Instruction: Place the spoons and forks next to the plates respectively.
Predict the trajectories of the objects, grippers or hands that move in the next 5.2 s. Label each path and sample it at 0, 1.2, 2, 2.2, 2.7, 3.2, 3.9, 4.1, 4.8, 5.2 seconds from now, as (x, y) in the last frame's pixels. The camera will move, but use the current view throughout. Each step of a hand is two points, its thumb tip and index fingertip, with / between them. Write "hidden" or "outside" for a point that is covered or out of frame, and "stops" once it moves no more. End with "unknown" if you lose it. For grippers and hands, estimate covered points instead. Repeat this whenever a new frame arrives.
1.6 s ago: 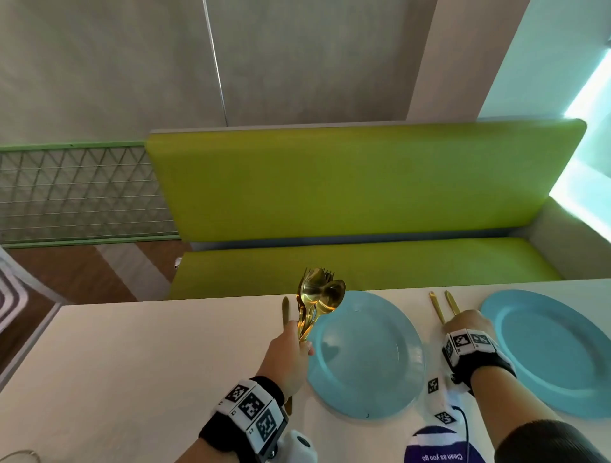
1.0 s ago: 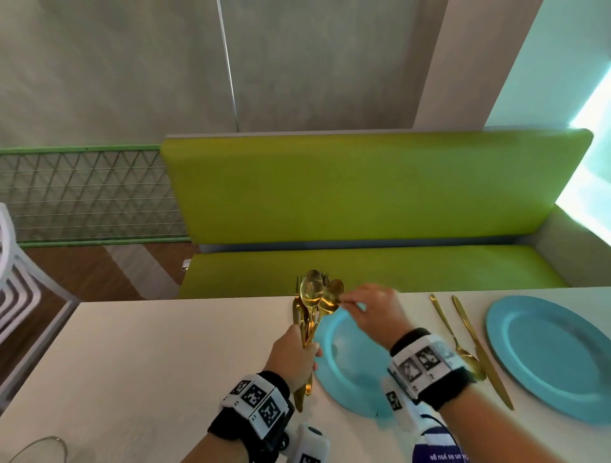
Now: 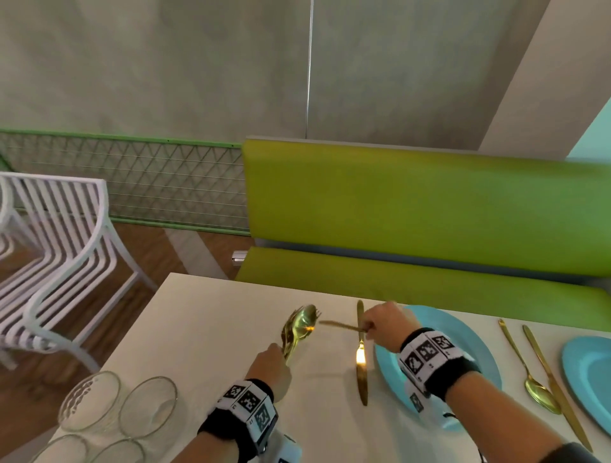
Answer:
bunch of gold cutlery: (294, 334) (259, 321) (283, 448) outside outside outside outside outside outside outside
left hand: (286, 363)/(282, 355) (255, 346)/(256, 344) outside outside outside outside outside outside outside outside
right hand: (369, 326)/(362, 328) (339, 335)/(355, 338) outside outside outside outside outside outside outside outside

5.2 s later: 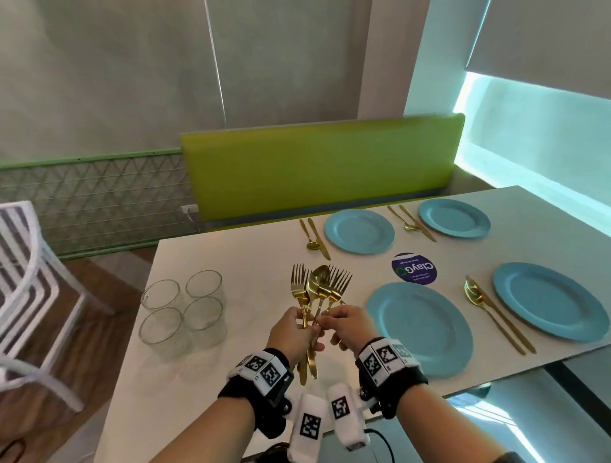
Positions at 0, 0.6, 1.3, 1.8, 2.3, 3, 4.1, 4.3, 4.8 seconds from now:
bunch of gold cutlery: (311, 307) (308, 309) (278, 309) (268, 314) (259, 314) (280, 300) (266, 300) (267, 297) (276, 273)
gold spoon: (320, 291) (316, 292) (353, 315) (343, 341) (339, 331) (340, 326) stops
gold fork: hidden hidden hidden hidden hidden (318, 300) (338, 358) (334, 350) (334, 350)
left hand: (317, 323)/(316, 318) (312, 327)/(311, 320) (278, 318)/(280, 313) (269, 324)/(271, 318) (260, 325)/(263, 320) (288, 313)/(288, 307) (268, 311)/(273, 307) (270, 308)/(275, 305) (282, 286)/(285, 282)
right hand: (315, 318)/(320, 319) (306, 307)/(311, 319) (353, 319)/(357, 322) (354, 338)/(356, 329) (343, 337)/(351, 340) (305, 300)/(307, 311) (324, 343)/(337, 341) (318, 318)/(327, 320) (296, 289)/(291, 289)

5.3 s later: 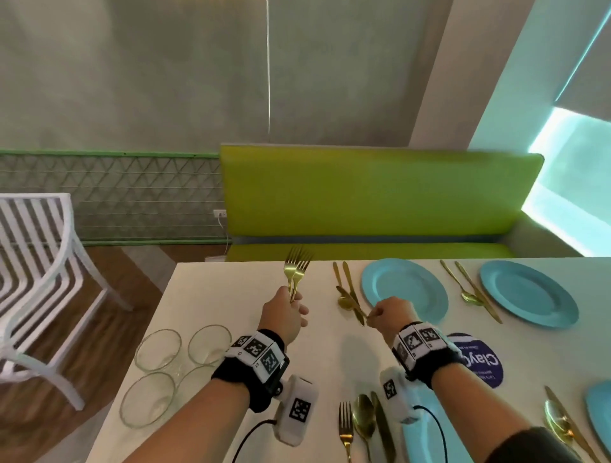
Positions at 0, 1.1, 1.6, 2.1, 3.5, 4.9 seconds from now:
bunch of gold cutlery: (293, 284) (273, 280) (277, 278) (326, 327) hidden hidden
gold fork: (355, 305) (326, 272) (329, 286) stops
gold fork: hidden hidden hidden (345, 348) (444, 278) (447, 283)
gold fork: hidden hidden hidden hidden (410, 250) (510, 388)
left hand: (292, 297)/(301, 297) (272, 296)/(282, 292) (278, 288)/(284, 287) (334, 336)/(342, 338) (406, 264)/(409, 267) (501, 384)/(488, 374)
right hand: (371, 319)/(371, 321) (336, 291)/(328, 261) (341, 256)/(344, 270) (355, 358)/(344, 350) (457, 284)/(458, 284) (496, 399)/(491, 401)

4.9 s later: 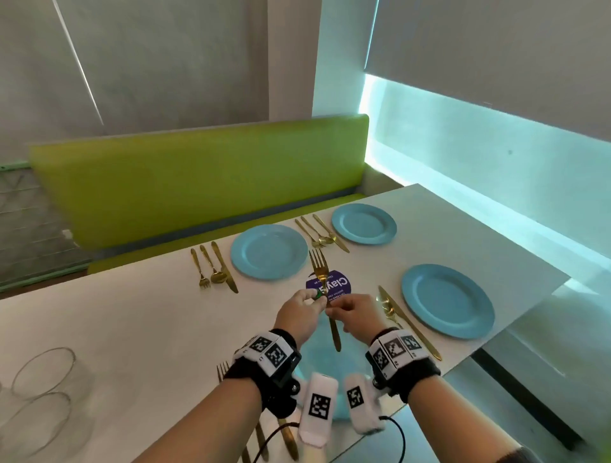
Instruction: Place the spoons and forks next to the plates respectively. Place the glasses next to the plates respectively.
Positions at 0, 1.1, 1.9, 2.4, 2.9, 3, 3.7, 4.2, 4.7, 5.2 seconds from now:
gold fork: (326, 294) (380, 322) stops
clear drinking glass: (40, 427) (40, 427) (40, 427) (40, 427) (50, 430) (51, 430) (160, 346) (343, 255) (416, 238) (419, 238)
clear drinking glass: outside outside outside outside outside outside (59, 376) (223, 257) (308, 221) (321, 225)
left hand: (323, 294)/(320, 292) (323, 323)/(320, 324) (102, 447)/(95, 456) outside outside outside (88, 403)/(53, 372) (246, 276)/(215, 255) (327, 233)/(298, 220) (338, 236)/(312, 223)
right hand: (326, 308)/(324, 310) (396, 338)/(402, 339) (166, 385)/(178, 360) (56, 462)/(102, 384) outside/(80, 397) outside/(80, 400) (146, 385)/(177, 335) (326, 269)/(341, 253) (400, 242)/(421, 242) (402, 244)/(418, 251)

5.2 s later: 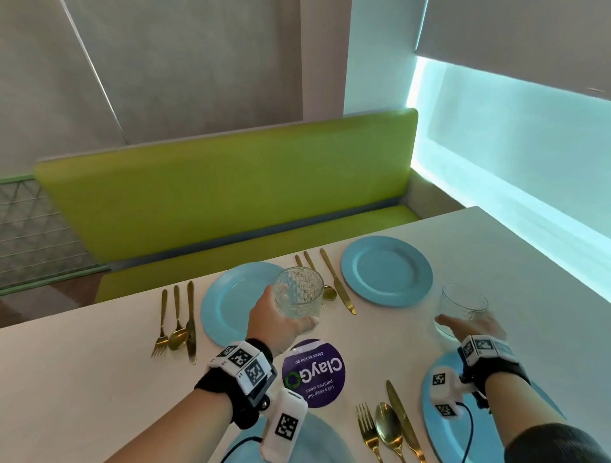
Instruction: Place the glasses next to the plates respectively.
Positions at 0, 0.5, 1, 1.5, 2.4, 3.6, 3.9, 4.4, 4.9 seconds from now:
clear drinking glass: (298, 293) (304, 290) (298, 295) (305, 303) (381, 335) (389, 337) stops
left hand: (319, 316)/(287, 288) (324, 312)/(294, 286) (320, 316)/(289, 288) (328, 332)/(297, 296) (304, 344)/(285, 316) (124, 435)/(124, 409) outside outside outside
right hand: (430, 317)/(457, 326) (437, 319)/(473, 316) (440, 303)/(491, 281) (307, 336)/(318, 282) (359, 342)/(389, 325) (236, 357)/(286, 309) outside/(75, 408) outside outside

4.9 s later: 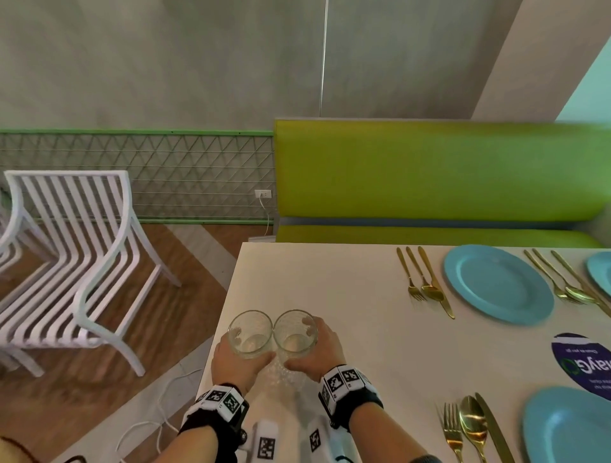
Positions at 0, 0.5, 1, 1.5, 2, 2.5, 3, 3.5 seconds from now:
clear drinking glass: (295, 335) (385, 312) (584, 329) (605, 352) outside stops
clear drinking glass: (250, 336) (306, 299) (451, 281) (490, 287) (495, 282) (511, 298) (500, 329) (494, 341)
left hand: (275, 357)/(240, 331) (333, 323)/(299, 296) (471, 311)/(434, 275) (512, 317)/(471, 279) (516, 314)/(487, 278) (522, 331)/(481, 276) (470, 323)/(447, 293) (455, 318)/(441, 300)
right hand: (285, 363)/(302, 320) (372, 331)/(389, 303) (554, 329)/(588, 329) (581, 358)/outside (571, 325)/(607, 284) (510, 326)/(499, 290) (479, 343)/(498, 326) (476, 359)/(500, 336)

